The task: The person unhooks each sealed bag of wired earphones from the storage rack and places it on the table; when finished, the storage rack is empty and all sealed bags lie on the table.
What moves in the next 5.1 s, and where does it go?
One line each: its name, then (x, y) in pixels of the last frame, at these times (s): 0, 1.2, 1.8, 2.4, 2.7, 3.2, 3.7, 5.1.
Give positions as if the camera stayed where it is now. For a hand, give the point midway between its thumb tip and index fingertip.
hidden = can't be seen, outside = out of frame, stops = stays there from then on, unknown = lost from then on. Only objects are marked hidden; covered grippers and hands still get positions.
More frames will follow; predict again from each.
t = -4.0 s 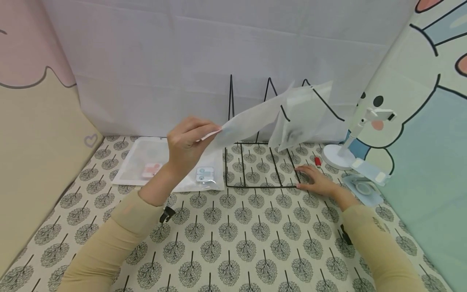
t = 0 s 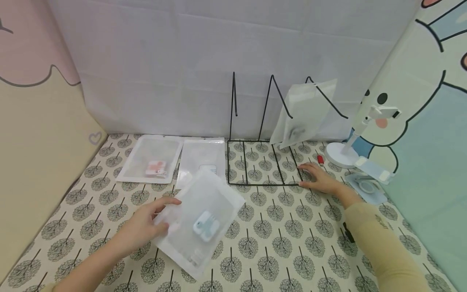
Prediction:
sealed bag with light blue earphones: (198, 221) (201, 236) stops
left hand: (173, 214) (185, 241) (199, 189) (228, 159) (230, 167) (229, 170) stops
right hand: (297, 175) (297, 175) (297, 175) (297, 175) (297, 175) (298, 175) (301, 164) (319, 113)

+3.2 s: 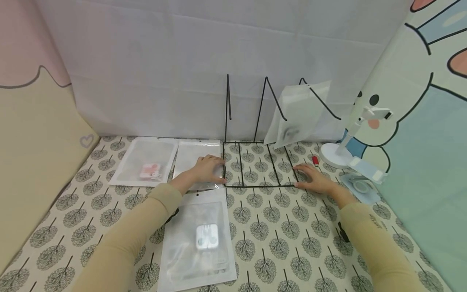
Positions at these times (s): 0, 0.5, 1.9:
right hand: (293, 176) (296, 165) (314, 114)

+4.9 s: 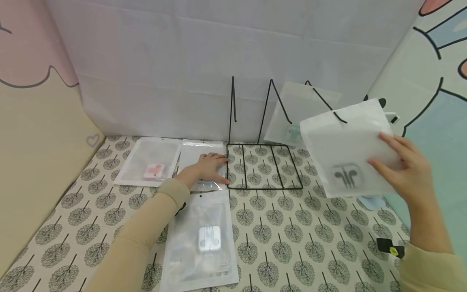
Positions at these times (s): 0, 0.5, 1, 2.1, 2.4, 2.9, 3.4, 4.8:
sealed bag with black earphones: (351, 149) (360, 158) (356, 169) (323, 214) (308, 223) (285, 232) (277, 232) (272, 237)
right hand: (373, 149) (388, 159) (387, 173) (342, 206) (322, 212) (297, 219) (292, 225) (293, 203)

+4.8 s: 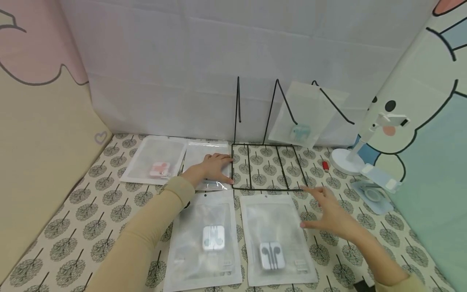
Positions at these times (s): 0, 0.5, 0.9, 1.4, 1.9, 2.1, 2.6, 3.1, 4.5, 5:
sealed bag with green earphones: (306, 115) (306, 115) (306, 115) (306, 115) (308, 114) (309, 115) (321, 122) (329, 131) (353, 153) (361, 164)
right hand: (299, 205) (313, 154) (322, 127) (325, 118) (318, 127) (319, 129) (329, 132) (340, 136) (372, 149) (383, 158)

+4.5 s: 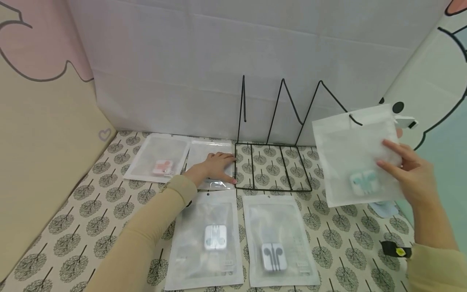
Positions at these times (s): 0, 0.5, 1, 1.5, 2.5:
sealed bag with green earphones: (359, 156) (368, 167) (375, 178) (367, 211) hidden
right hand: (379, 152) (390, 161) (395, 173) (381, 196) unknown

